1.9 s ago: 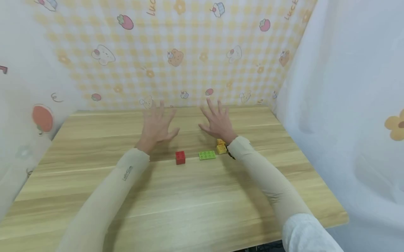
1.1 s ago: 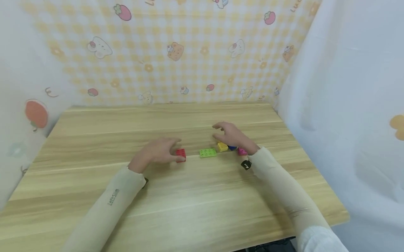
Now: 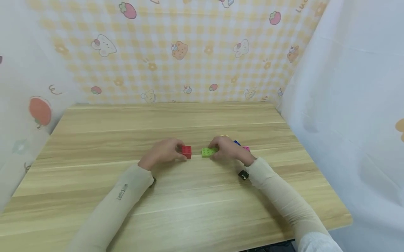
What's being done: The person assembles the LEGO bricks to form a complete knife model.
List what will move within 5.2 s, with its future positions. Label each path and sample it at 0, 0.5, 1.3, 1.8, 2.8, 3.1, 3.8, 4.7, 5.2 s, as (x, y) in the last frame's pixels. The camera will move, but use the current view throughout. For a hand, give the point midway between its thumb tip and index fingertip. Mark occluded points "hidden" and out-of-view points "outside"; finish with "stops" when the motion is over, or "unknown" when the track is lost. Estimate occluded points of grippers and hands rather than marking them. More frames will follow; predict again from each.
lime green LEGO plate: (209, 152) (196, 144) (189, 147) stops
right hand: (207, 153) (193, 147) (185, 149) (184, 149) (184, 150) (184, 150) (184, 150) (211, 143) (226, 142)

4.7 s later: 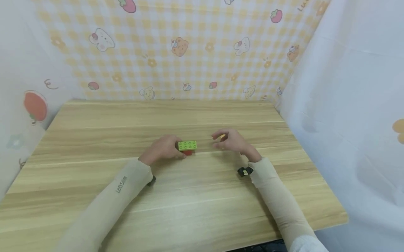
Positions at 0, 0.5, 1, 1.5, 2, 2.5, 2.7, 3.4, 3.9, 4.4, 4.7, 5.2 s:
magenta square LEGO brick: (244, 150) (244, 150) (244, 150) (244, 149) (244, 149) (237, 147) (231, 145) (202, 141) (190, 142) stops
right hand: (211, 142) (225, 140) (237, 142) (243, 149) (243, 150) (235, 148) (228, 147) (199, 143) (186, 144) (184, 145) stops

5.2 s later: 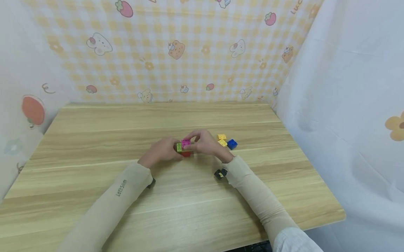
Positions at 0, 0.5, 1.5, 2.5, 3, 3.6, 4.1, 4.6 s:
blue square LEGO brick: (232, 144) (232, 144) (232, 144) (232, 144) (232, 143) (233, 140) (225, 138) (206, 138)
right hand: (181, 146) (181, 146) (202, 142) (234, 144) (232, 146) (232, 141) (224, 138) (206, 138)

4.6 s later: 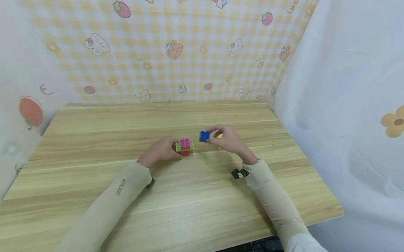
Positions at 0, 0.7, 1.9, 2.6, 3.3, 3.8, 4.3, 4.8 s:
blue square LEGO brick: (205, 137) (185, 140) stops
right hand: (205, 137) (185, 140) (182, 140) (180, 141) (181, 140) (185, 139) (201, 137) (214, 141)

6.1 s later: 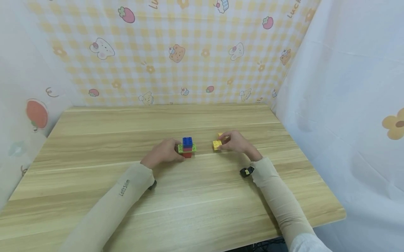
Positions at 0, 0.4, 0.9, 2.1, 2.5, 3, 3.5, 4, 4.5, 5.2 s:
yellow square LEGO brick: (217, 145) (210, 140) (198, 136) (187, 138) stops
right hand: (216, 145) (207, 141) (194, 137) (183, 139) (183, 139) (184, 140) (199, 133) (223, 134) (223, 138) (213, 143)

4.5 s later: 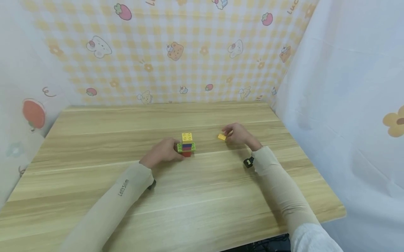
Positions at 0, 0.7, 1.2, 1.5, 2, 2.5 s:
orange-yellow sloped LEGO brick: (222, 137) (216, 140) (204, 134) (194, 130) (187, 132) (187, 133)
right hand: (222, 137) (213, 142) (201, 136) (190, 131) (182, 134) (182, 135)

